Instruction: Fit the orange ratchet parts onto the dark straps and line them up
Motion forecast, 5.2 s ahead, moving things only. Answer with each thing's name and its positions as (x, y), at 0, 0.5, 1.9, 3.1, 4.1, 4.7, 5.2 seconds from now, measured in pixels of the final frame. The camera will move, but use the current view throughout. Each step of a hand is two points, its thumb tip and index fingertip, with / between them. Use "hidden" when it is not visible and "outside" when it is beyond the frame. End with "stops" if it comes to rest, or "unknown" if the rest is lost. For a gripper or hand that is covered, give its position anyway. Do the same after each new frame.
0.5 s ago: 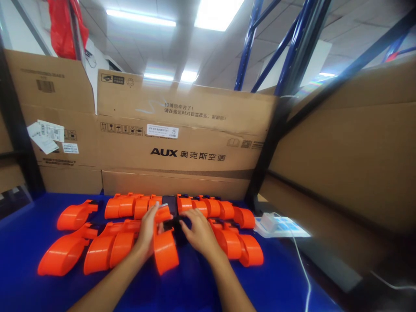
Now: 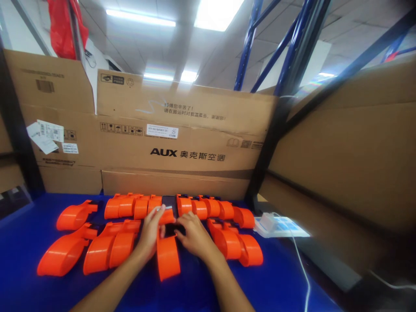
orange plastic ratchet part: (168, 251) (168, 253) (172, 253) (160, 234) (99, 186) (99, 204) (98, 207)
small metal blade: (168, 207) (167, 208) (176, 208) hidden hidden hidden hidden
left hand: (165, 206)/(165, 214) (168, 207)/(168, 214) (176, 215)/(173, 208) (154, 201)/(157, 205) (101, 195)/(107, 174) (96, 212)/(110, 192) (89, 215)/(107, 192)
right hand: (178, 230)/(174, 226) (179, 223)/(176, 220) (184, 208)/(183, 208) (176, 224)/(171, 224) (186, 211)/(174, 208) (186, 210)/(173, 208) (185, 211)/(172, 213)

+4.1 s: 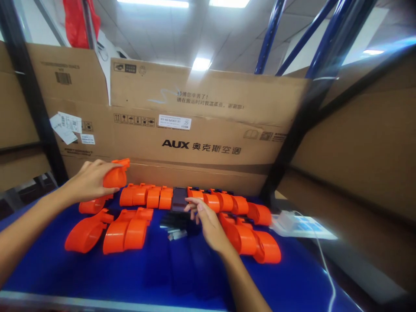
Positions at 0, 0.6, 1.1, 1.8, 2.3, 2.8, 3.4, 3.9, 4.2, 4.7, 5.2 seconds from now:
orange plastic ratchet part: (115, 175) (115, 192) (114, 195) stops
orange plastic ratchet part: (93, 205) (93, 205) (93, 205) (85, 184) (173, 210) (197, 217) (186, 233) (188, 238) (188, 238) (182, 232) (182, 235)
small blue plastic guard: hidden hidden hidden hidden (183, 198) (200, 196) (185, 203) (182, 199) (180, 197) (176, 193) (181, 198)
black plastic plate: hidden hidden hidden hidden (186, 187) (204, 187) (183, 196) (186, 200) (186, 199) (182, 197) (177, 194)
left hand: (116, 184)/(121, 164) (112, 200)/(124, 182) (106, 202)/(121, 182) (92, 179)/(84, 178) (163, 209)/(161, 197) (182, 196)/(189, 189) (182, 200)/(182, 197) (186, 204)/(186, 200) (186, 203)/(186, 199) (168, 194)/(172, 202) (175, 198)/(175, 201)
right hand: (199, 204)/(186, 200) (198, 203)/(185, 201) (198, 204)/(184, 205) (197, 204)/(183, 209) (189, 208)/(184, 205) (200, 199)/(192, 194) (192, 208)/(189, 211) (194, 215)/(196, 221) (194, 214)/(195, 220) (196, 222)/(188, 213) (199, 221)/(196, 223)

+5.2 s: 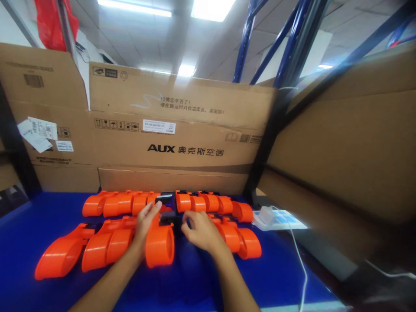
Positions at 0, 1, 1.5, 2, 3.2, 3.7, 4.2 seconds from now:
orange plastic ratchet part: (160, 241) (171, 251) (173, 249) (169, 249) (169, 252) (161, 245) hidden
small blue plastic guard: (167, 202) (174, 212) (175, 212) (178, 214) hidden hidden hidden
black plastic plate: (164, 198) (168, 208) (167, 209) (165, 208) (172, 210) (178, 206) (172, 220)
left hand: (161, 202)/(161, 206) (171, 209)/(171, 211) (173, 209)/(172, 211) (171, 207)/(168, 211) (172, 207)/(171, 212) (160, 200)/(162, 213) unknown
right hand: (186, 224)/(184, 226) (178, 217)/(175, 204) (181, 223)/(174, 202) (178, 220)/(173, 203) (183, 211)/(179, 205) (183, 210)/(179, 203) (177, 219)/(176, 215)

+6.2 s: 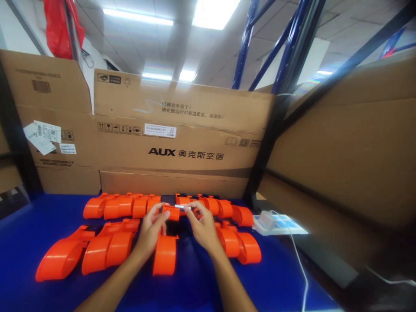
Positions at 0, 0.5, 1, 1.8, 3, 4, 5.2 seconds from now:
orange plastic ratchet part: (165, 250) (148, 234) (156, 235) (144, 219) (70, 220) stops
orange plastic ratchet part: (62, 257) (62, 257) (62, 257) (62, 257) hidden (155, 232) (168, 244)
left hand: (168, 211)/(165, 204) (143, 200)/(145, 208) (152, 201)/(153, 203) (146, 236)/(153, 203) unknown
right hand: (187, 206)/(186, 206) (182, 231)/(180, 234) (177, 222)/(173, 220) (184, 214)/(174, 204) (199, 203)/(185, 206) (174, 214)/(173, 206) (176, 214)/(173, 214)

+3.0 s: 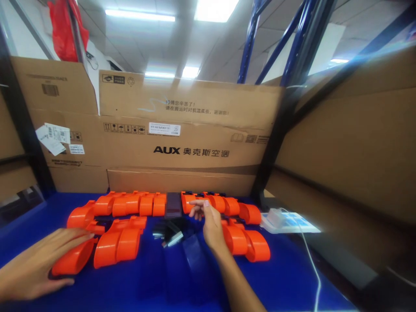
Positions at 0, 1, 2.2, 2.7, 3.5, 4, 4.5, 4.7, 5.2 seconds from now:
orange plastic ratchet part: hidden (162, 229) (175, 240) (178, 242) (174, 240) (163, 231) (167, 234) (170, 237) (179, 247)
small blue plastic guard: hidden hidden hidden hidden (180, 202) (167, 194) (170, 197) (172, 199) (176, 206)
black plastic plate: hidden hidden (173, 202) (179, 203) (174, 198) (170, 196) (166, 194) (169, 197) (177, 207)
right hand: (205, 201)/(191, 203) (181, 211)/(179, 204) (182, 212)/(180, 211) (186, 217)/(187, 222) (186, 217)/(188, 222) (181, 231)/(177, 225) (178, 231)/(175, 231) (185, 215)/(180, 209) (185, 215)/(183, 206)

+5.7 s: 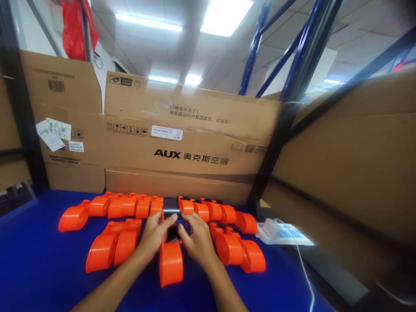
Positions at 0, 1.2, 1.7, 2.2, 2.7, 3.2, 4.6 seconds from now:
small blue plastic guard: (179, 218) (182, 222) (184, 223) (183, 222) (192, 214) hidden hidden
left hand: (178, 214)/(176, 219) (176, 211)/(176, 210) (175, 211)/(175, 211) (174, 211)/(176, 215) (172, 212)/(176, 212) (174, 211)/(176, 213) (166, 205)/(171, 217)
right hand: (181, 223)/(178, 218) (185, 226)/(177, 212) (183, 225)/(177, 213) (180, 223)/(178, 217) (194, 213)/(190, 216) (196, 215)/(190, 213) (183, 219)/(179, 217)

